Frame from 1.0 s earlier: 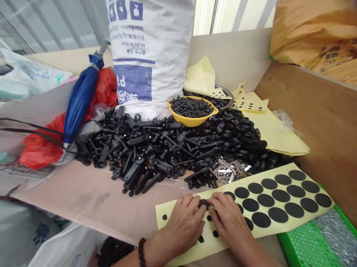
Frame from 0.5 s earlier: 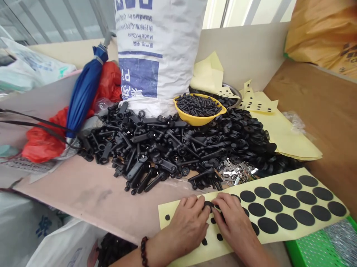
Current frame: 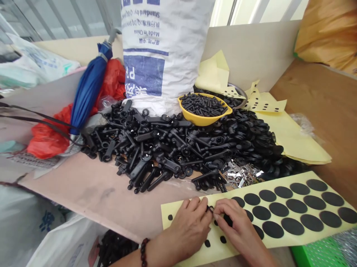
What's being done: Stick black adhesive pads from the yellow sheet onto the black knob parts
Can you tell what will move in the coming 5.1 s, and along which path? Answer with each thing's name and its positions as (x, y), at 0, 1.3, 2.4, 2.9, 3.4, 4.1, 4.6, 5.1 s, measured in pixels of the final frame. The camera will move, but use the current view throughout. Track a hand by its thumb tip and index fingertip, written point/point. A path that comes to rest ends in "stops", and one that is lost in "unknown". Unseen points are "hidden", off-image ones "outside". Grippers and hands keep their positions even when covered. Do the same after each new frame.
round black adhesive pad: (212, 210) (238, 193) hidden hidden (254, 197) (242, 185) (236, 216) (231, 218)
black plastic knob handle: hidden hidden hidden hidden hidden (233, 223) (217, 210) (216, 216)
left hand: (210, 224)/(209, 217) (212, 176)/(212, 176) (174, 157)/(182, 153) (183, 170)/(182, 166) (194, 169)/(200, 171) (251, 250)/(238, 211) (215, 216)/(224, 209) (214, 210)/(228, 221)
right hand: (216, 212)/(216, 220) (248, 198)/(242, 202) unknown

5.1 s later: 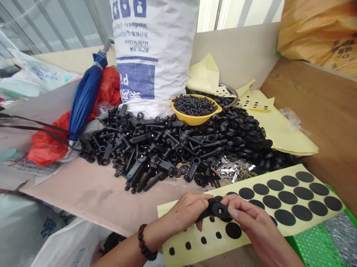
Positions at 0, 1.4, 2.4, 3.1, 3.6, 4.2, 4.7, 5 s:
round black adhesive pad: (220, 211) (219, 214) (211, 213) (199, 219) hidden hidden hidden hidden
black plastic knob handle: (208, 210) hidden (204, 212) (196, 225) hidden hidden hidden hidden
right hand: (227, 206)/(234, 221) (222, 211)/(228, 222) (227, 213)/(219, 216) (207, 229)/(197, 208) (233, 215)/(227, 212) (234, 214)/(230, 217) (229, 221)/(231, 232) (230, 219)/(234, 230)

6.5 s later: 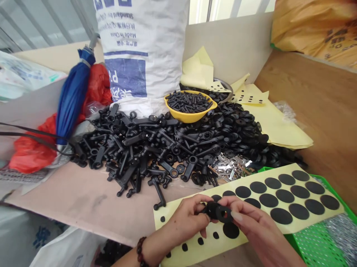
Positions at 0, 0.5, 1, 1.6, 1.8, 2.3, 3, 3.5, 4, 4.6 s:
round black adhesive pad: (224, 214) (219, 214) (219, 215) (218, 214) (216, 212) (215, 214) (209, 219) (207, 223) (207, 220) (205, 220)
black plastic knob handle: (211, 210) (210, 215) (209, 217) (212, 215) (212, 213) (208, 214) (203, 221) (203, 225) (198, 236) (199, 240)
left hand: (213, 222)/(216, 205) (209, 216)/(221, 206) (208, 215)/(223, 213) (213, 214)/(219, 208) (213, 216)/(217, 207) (212, 215)/(217, 209) (209, 223)/(211, 216) (210, 227)/(208, 218) (208, 219)/(201, 214) (203, 216)/(202, 213)
right hand: (229, 209)/(236, 223) (225, 210)/(234, 224) (224, 210)/(232, 224) (222, 212)/(231, 225) (222, 212)/(229, 224) (222, 216)/(226, 227) (218, 219)/(223, 230) (215, 220)/(219, 229) (212, 224)/(209, 221) (227, 225)/(219, 206)

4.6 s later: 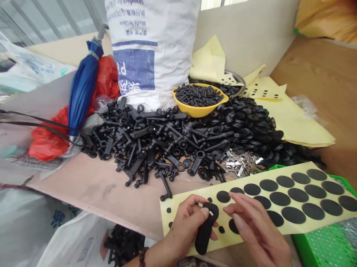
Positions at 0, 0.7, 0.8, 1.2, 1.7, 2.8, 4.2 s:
round black adhesive pad: (211, 212) (212, 215) (213, 215) (212, 217) (211, 215) (213, 223) (211, 226)
black plastic knob handle: (205, 230) (205, 229) (205, 230) (207, 229) (206, 227) (210, 241) (215, 239)
left hand: (210, 208)/(208, 206) (217, 217)/(215, 207) (214, 215)/(214, 207) (218, 220)/(219, 210) (220, 230)/(213, 208) (220, 229)/(224, 224) (210, 220)/(210, 217)
right hand: (234, 218)/(227, 199) (223, 213)/(209, 203) (225, 212)/(210, 204) (219, 214)/(203, 205) (219, 210)/(205, 204) (223, 232)/(207, 212) (209, 233)/(202, 204)

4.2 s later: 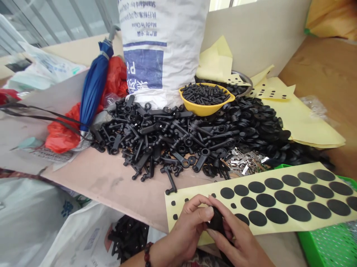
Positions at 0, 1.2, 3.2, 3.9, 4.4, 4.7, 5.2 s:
round black adhesive pad: hidden (239, 219) hidden (227, 208) (225, 209) stops
black plastic knob handle: (171, 179) (171, 179) (175, 189) (214, 208) (212, 211) (212, 212) (218, 209)
left hand: (214, 210)/(214, 209) (132, 208)/(132, 202) (178, 191)/(176, 174) (212, 209)/(224, 203) (212, 206)/(227, 207) (214, 204)/(226, 206) (220, 210)/(226, 208)
right hand: (212, 225)/(206, 197) (248, 219)/(242, 212) unknown

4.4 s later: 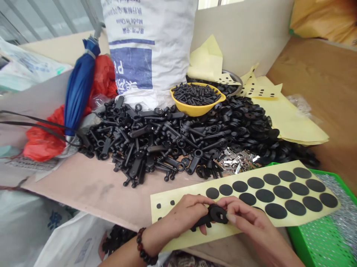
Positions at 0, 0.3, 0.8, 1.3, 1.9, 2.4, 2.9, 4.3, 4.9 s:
round black adhesive pad: (219, 214) (219, 215) (219, 214) (214, 213) (210, 216) (207, 221) hidden hidden hidden
round black adhesive pad: (213, 193) (213, 193) (213, 193) (213, 193) (213, 193) (213, 193) (213, 193) (213, 193) (204, 204)
left hand: (206, 212)/(221, 212) (208, 210)/(220, 210) (214, 215)/(220, 212) (210, 217)/(216, 213) (208, 213)/(209, 211) (210, 223)/(211, 216) (115, 241)/(122, 228) (208, 217)/(207, 207) (202, 219)/(200, 213)
right hand: (226, 212)/(232, 224) (225, 212)/(232, 225) (224, 213)/(231, 225) (223, 215)/(226, 225) (225, 210)/(219, 221) (214, 223)/(202, 214) (224, 213)/(218, 205) (213, 201)/(213, 205) (210, 208)/(212, 211)

